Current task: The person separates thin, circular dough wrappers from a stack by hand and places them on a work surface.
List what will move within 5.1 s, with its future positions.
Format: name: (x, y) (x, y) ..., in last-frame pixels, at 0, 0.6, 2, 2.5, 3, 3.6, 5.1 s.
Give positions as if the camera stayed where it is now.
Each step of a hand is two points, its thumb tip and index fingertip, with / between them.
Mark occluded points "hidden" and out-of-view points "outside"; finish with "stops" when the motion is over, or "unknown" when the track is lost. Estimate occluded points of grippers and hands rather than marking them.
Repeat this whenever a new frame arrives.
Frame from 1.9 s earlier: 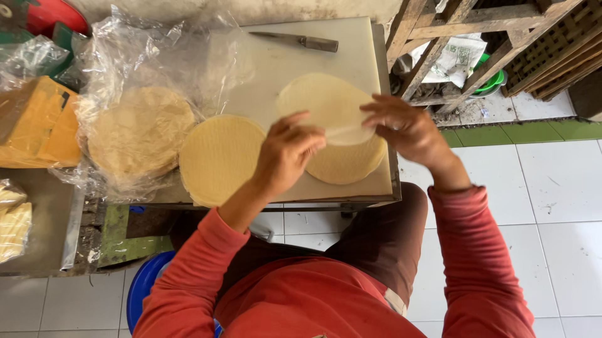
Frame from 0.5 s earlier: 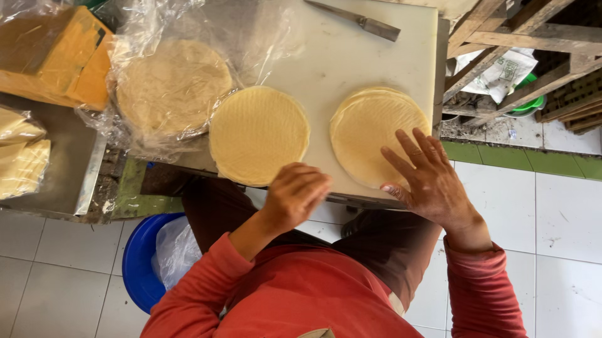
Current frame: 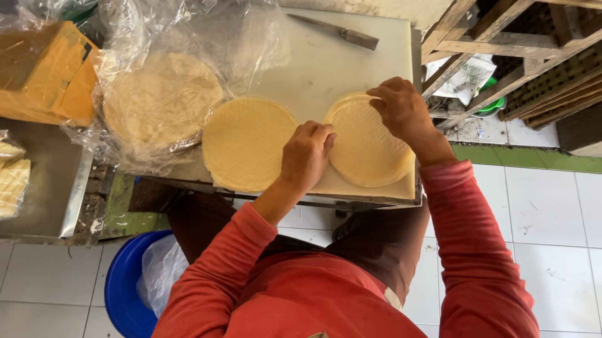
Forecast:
stack of round dough wrappers: (250, 144) (250, 144) (250, 144) (249, 159) (249, 155) (254, 162) (246, 154)
left hand: (333, 136)/(332, 128) (334, 140)/(329, 129) (212, 162)/(196, 151) (217, 163)/(190, 134) (199, 131)/(167, 110) (218, 140)/(226, 136) (220, 176)/(225, 166)
right hand: (372, 102)/(370, 93) (365, 107)/(365, 104) (252, 193)/(246, 177) (265, 199)/(259, 192) (274, 184)/(268, 179) (283, 197)/(275, 195) (275, 132)/(274, 119)

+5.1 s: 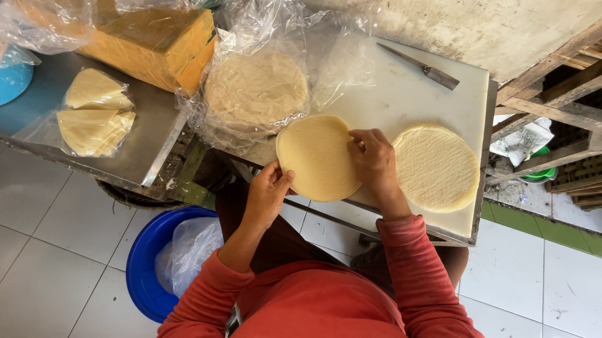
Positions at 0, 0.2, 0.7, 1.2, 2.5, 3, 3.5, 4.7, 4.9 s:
stack of round dough wrappers: (319, 158) (322, 162) (323, 160) (322, 170) (316, 144) (310, 146) stops
left hand: (292, 172)/(295, 164) (295, 173)/(293, 162) (298, 150)/(301, 144) (298, 154)/(307, 142) (289, 163)/(300, 159) (298, 172)/(286, 159) (301, 177)/(293, 166) (294, 169)/(292, 163) (289, 168)/(290, 167)
right hand: (351, 144)/(353, 132) (351, 149)/(355, 135) (345, 148)/(357, 130) (340, 135)/(339, 125) (300, 166)/(298, 165) (304, 165)/(303, 166) (301, 166)/(300, 167) (297, 172)/(293, 171) (298, 171)/(296, 170)

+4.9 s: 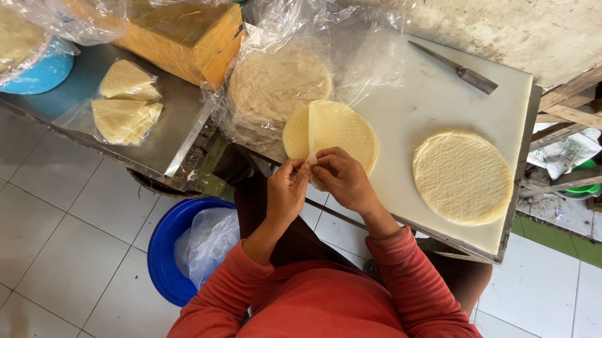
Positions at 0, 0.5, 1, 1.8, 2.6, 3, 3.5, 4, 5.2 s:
stack of round dough wrappers: (331, 144) (331, 144) (333, 144) (330, 141) (325, 152) (323, 155) (324, 155) (319, 155) (316, 158)
thin round dough wrapper: (339, 138) (336, 138) (338, 137) (337, 136) (330, 152) (325, 154) (326, 153) (323, 152) (329, 154)
left hand: (308, 165)/(308, 164) (314, 157)/(306, 155) (313, 153)/(306, 150) (307, 135)/(307, 134) (303, 153)/(295, 143) (292, 141)/(286, 127) (288, 135)/(287, 132) (288, 136)/(286, 133) (292, 132)/(300, 134)
right hand: (317, 168)/(314, 168) (321, 164)/(318, 163) (315, 153)/(319, 143) (321, 144)/(320, 139) (308, 137)/(312, 131) (296, 137)/(299, 132) (314, 129)/(315, 126) (314, 128)/(317, 122) (351, 124)/(351, 127)

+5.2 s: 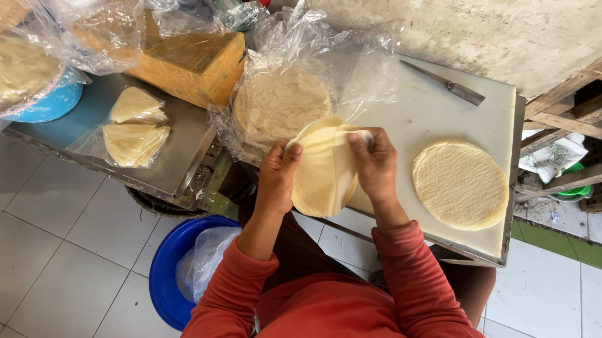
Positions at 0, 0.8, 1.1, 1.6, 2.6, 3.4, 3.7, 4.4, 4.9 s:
stack of round dough wrappers: (322, 169) (350, 165) (340, 170) (345, 172) (354, 162) stops
thin round dough wrapper: (334, 164) (361, 157) (340, 160) (354, 156) (525, 177) (514, 130) (465, 172) (466, 174) (470, 176)
left hand: (298, 146)/(305, 147) (324, 133)/(330, 132) (322, 136)/(312, 140) (320, 138)/(313, 141) (410, 154)/(407, 132) (478, 147)/(478, 146) (427, 190)/(446, 185) (431, 204)/(443, 193) (435, 212)/(441, 199)
right hand: (353, 135)/(353, 138) (370, 120)/(374, 131) (340, 130)/(351, 142) (375, 121)/(379, 130) (573, 148)/(560, 143) (560, 154)/(547, 143) (497, 197)/(492, 184) (503, 203)/(495, 189) (493, 219)/(495, 207)

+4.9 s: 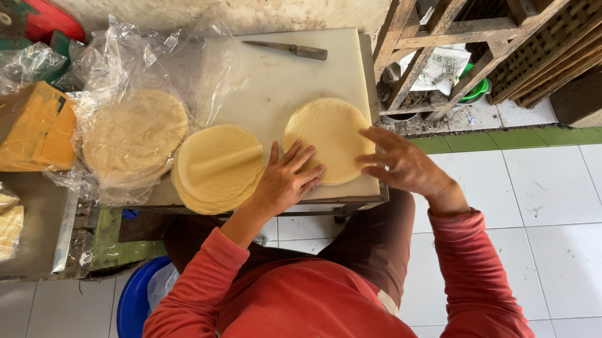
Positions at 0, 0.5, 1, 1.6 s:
left hand: (319, 185)/(321, 170) (320, 188)/(324, 176) (202, 182)/(191, 172) (194, 179)/(179, 162)
right hand: (364, 172)/(359, 161) (352, 186)/(342, 176) (280, 178)/(284, 160) (201, 174)/(204, 164)

